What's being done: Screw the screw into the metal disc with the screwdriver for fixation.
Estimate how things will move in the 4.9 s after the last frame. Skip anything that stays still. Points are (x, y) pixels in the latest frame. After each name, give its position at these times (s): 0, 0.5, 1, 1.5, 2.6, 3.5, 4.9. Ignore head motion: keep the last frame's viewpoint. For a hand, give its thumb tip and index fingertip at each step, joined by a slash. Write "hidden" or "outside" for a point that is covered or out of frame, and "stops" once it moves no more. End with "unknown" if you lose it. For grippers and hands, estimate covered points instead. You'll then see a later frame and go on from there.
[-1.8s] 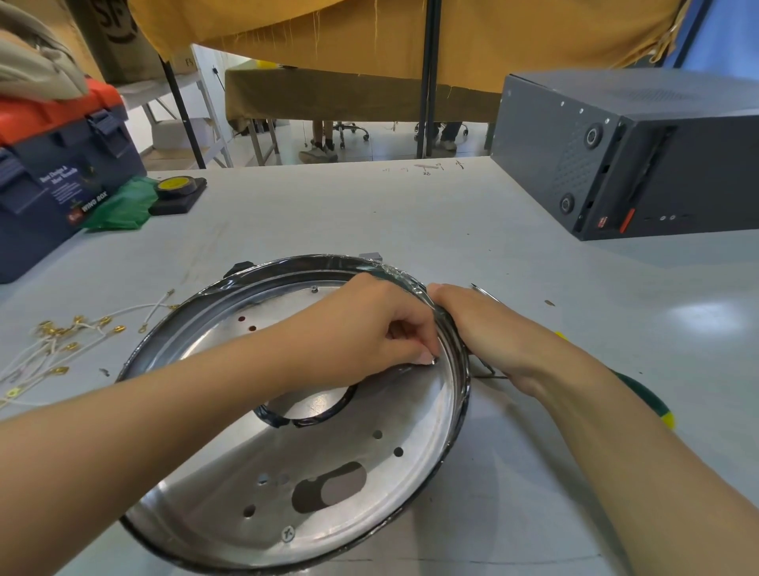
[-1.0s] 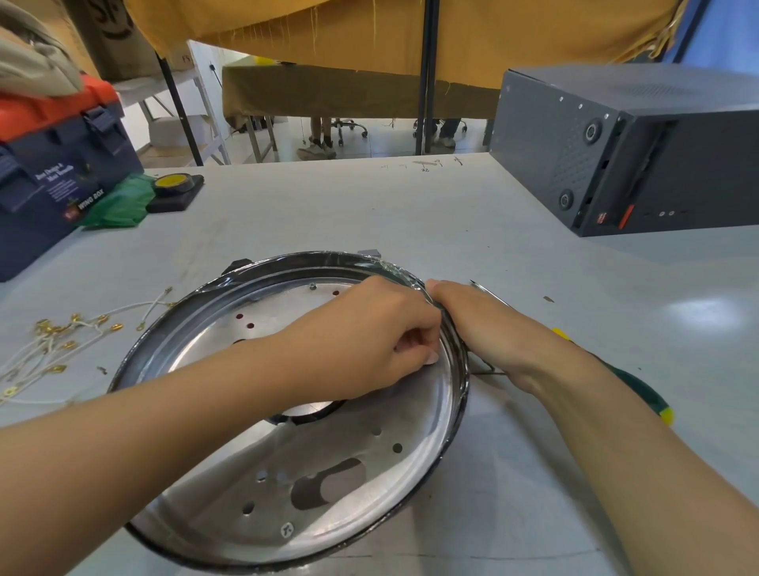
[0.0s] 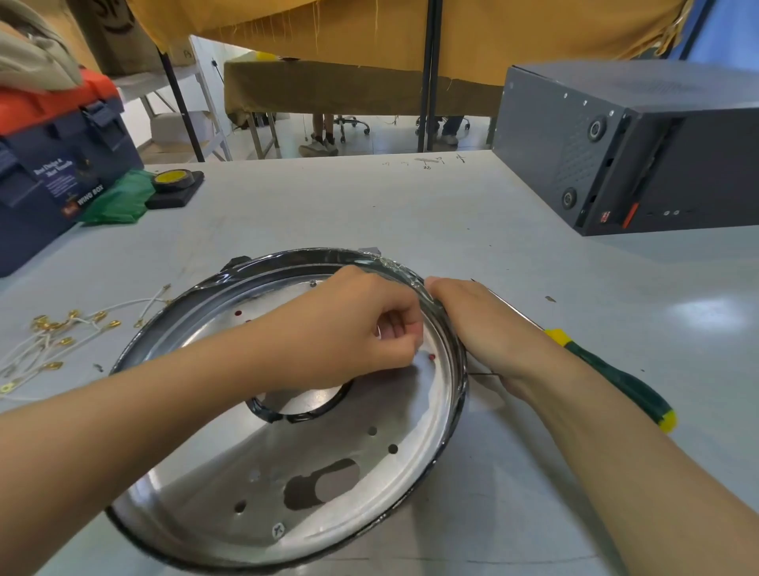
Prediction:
metal disc with red ring base: (288, 406) (279, 390) (263, 423) stops
small silver screw: hidden (388, 390) (373, 416) (370, 426) (390, 453) (401, 464) hidden
slim silver screwdriver: (494, 369) (499, 372) (497, 401) stops
left hand: (414, 338)/(415, 348) (396, 364)/(395, 374) (387, 399)/(390, 403) (382, 406)/(386, 411) (400, 441)/(401, 445) (408, 449)/(412, 452) (409, 459)/(402, 466)
right hand: (427, 278)/(434, 311) (436, 320)/(449, 367) (438, 335)/(456, 385) (439, 338)/(459, 402) (435, 334)/(456, 394) (436, 334)/(463, 394) (436, 335)/(465, 399)

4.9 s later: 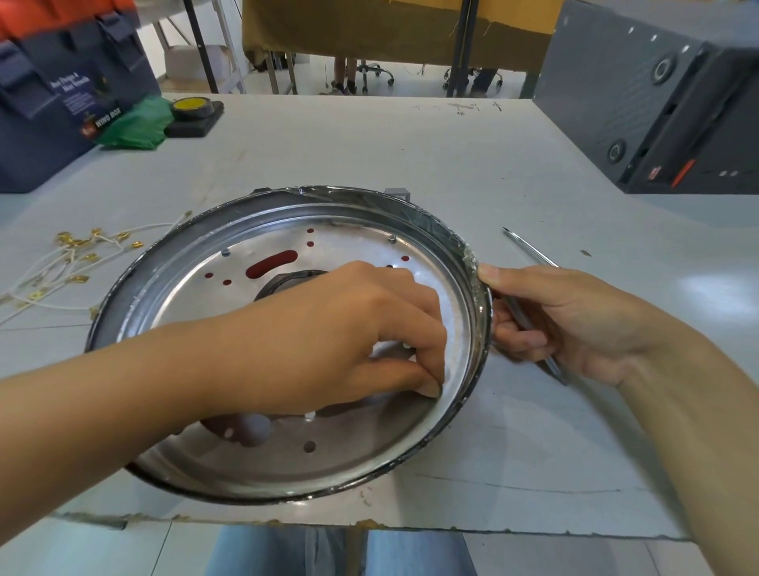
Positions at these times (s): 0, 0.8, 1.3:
slim silver screwdriver: (534, 336) (581, 264) (490, 286)
right hand: (474, 267)/(502, 330) (532, 194)/(522, 250) (464, 200)/(466, 293)

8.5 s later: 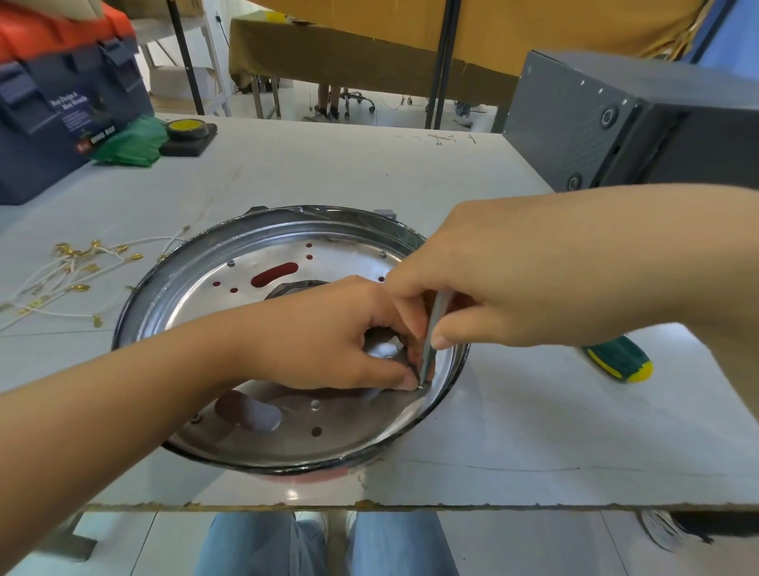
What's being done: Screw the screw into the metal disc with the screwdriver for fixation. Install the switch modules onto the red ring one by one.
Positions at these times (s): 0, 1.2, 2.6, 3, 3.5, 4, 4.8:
slim silver screwdriver: (435, 323) (432, 317) (423, 314) (437, 316) (428, 315) (476, 290) (495, 289)
left hand: (419, 377)/(429, 369) (422, 395)/(430, 369) (416, 394)/(432, 367) (424, 396)/(447, 365) (419, 393)/(432, 363) (419, 368)/(441, 344) (471, 381)/(415, 376)
right hand: (407, 340)/(417, 337) (406, 339)/(397, 331) (394, 323)/(403, 311) (398, 328)/(401, 327) (394, 319)/(402, 313) (440, 271)/(460, 304) (526, 298)/(504, 301)

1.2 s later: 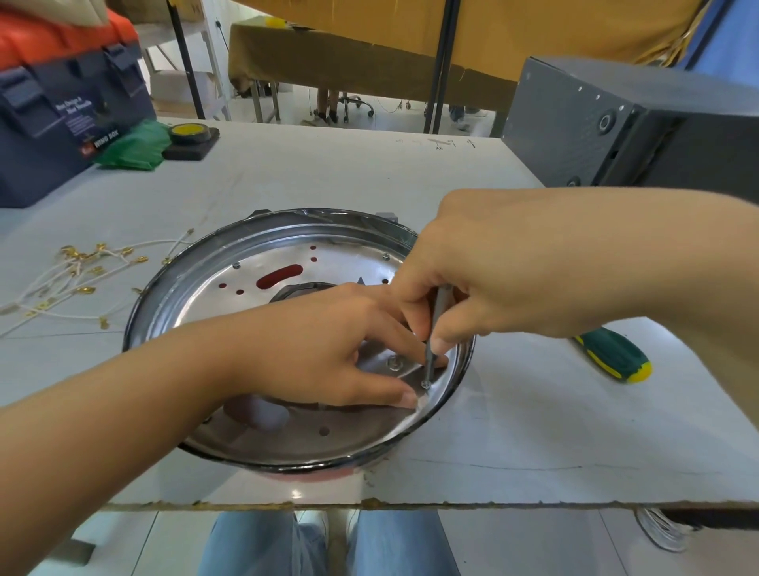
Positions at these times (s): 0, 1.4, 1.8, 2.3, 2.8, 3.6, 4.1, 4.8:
metal disc with red ring base: (299, 341) (299, 342) (299, 342) (299, 343) (301, 344) (301, 348) (288, 346) (305, 304)
slim silver screwdriver: (438, 318) (428, 315) (442, 317) (433, 316) (481, 292) (497, 291) (490, 278) hidden
left hand: (428, 394)/(434, 369) (421, 394)/(437, 367) (429, 396)/(451, 365) (424, 393)/(437, 363) (424, 368)/(445, 345) (475, 381)/(421, 376) (462, 300)/(424, 326) (119, 197)/(138, 208)
right hand: (413, 339)/(403, 331) (400, 324)/(408, 313) (404, 329)/(406, 328) (399, 320)/(407, 315) (446, 273)/(465, 305) (527, 300)/(505, 304) (490, 302)/(479, 296) (436, 231)/(394, 242)

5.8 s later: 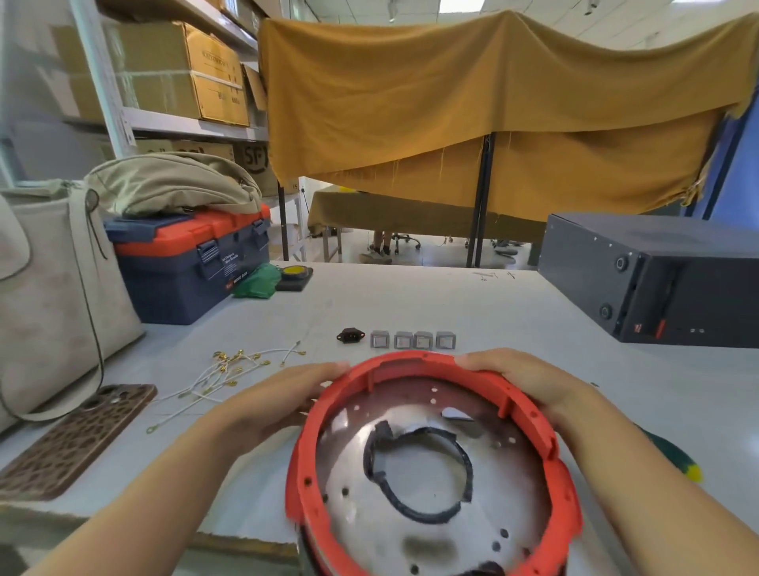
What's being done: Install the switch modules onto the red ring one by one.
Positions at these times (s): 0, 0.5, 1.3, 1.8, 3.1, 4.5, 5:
metal disc with red ring base: (432, 475) (415, 435) (424, 418) (435, 421) (438, 418) (423, 391) (425, 392)
grey square switch module: (379, 340) hidden hidden hidden (357, 302) (358, 365) (388, 434)
left hand: (348, 363)/(360, 391) (328, 359)/(334, 378) (359, 358)/(364, 332) (354, 347)/(367, 335) (358, 300)/(363, 287) (354, 369)/(365, 344) (388, 438)/(397, 409)
right hand: (454, 366)/(435, 381) (469, 316)/(451, 341) (469, 350)/(461, 341) (457, 335)/(453, 332) (466, 335)/(456, 325) (414, 418)/(397, 411) (393, 437)/(392, 407)

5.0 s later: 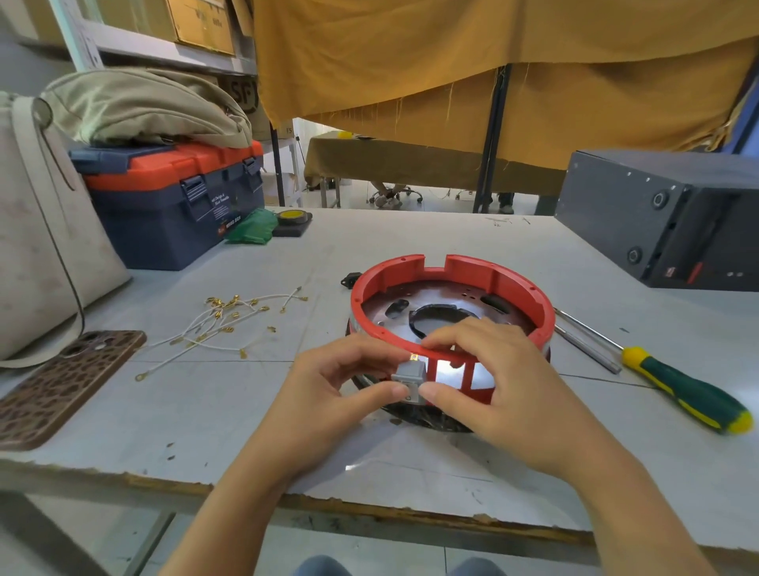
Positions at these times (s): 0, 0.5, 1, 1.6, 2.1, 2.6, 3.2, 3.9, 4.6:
grey square switch module: (410, 379) (414, 380) (411, 377) (414, 371) (435, 385) stops
left hand: (407, 384)/(418, 352) (416, 382)/(417, 355) (409, 393)/(410, 349) (416, 376)/(419, 318) (437, 383)/(424, 360) (438, 381)/(421, 364) (437, 393)/(437, 361) (436, 398)/(436, 360) (436, 389)/(424, 361)
right hand: (414, 383)/(411, 350) (412, 389)/(412, 355) (410, 390)/(413, 354) (415, 380)/(419, 354) (442, 395)/(448, 377) (443, 387)/(452, 386) (441, 394)/(454, 383) (442, 392)/(447, 382) (437, 403)/(456, 386)

